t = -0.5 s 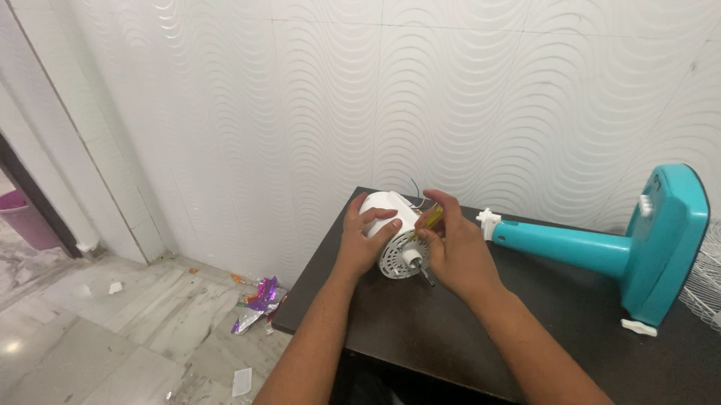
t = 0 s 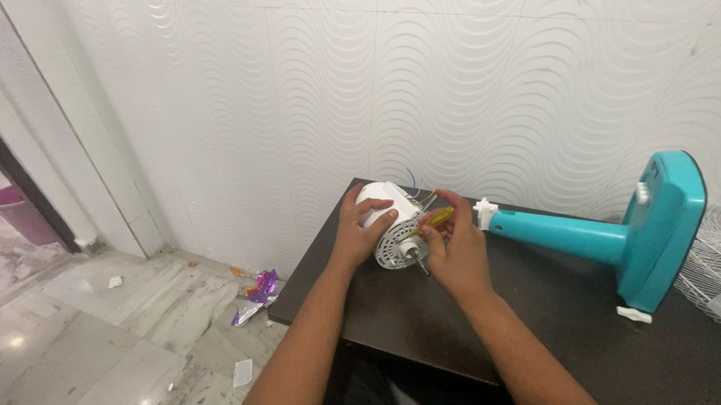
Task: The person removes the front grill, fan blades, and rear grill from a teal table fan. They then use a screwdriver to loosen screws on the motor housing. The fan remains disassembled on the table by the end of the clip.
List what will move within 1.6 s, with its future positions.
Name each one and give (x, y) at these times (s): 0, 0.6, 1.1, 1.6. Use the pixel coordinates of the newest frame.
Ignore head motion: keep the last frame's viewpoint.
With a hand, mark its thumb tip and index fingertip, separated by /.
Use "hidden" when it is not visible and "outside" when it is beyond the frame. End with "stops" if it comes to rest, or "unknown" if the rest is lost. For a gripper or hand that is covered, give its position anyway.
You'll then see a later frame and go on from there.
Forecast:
yellow screwdriver: (431, 222) (444, 227) (419, 202) (406, 202)
right hand: (427, 225)/(440, 194) (437, 227)/(453, 210) (414, 212)/(424, 170) (400, 211)/(408, 165)

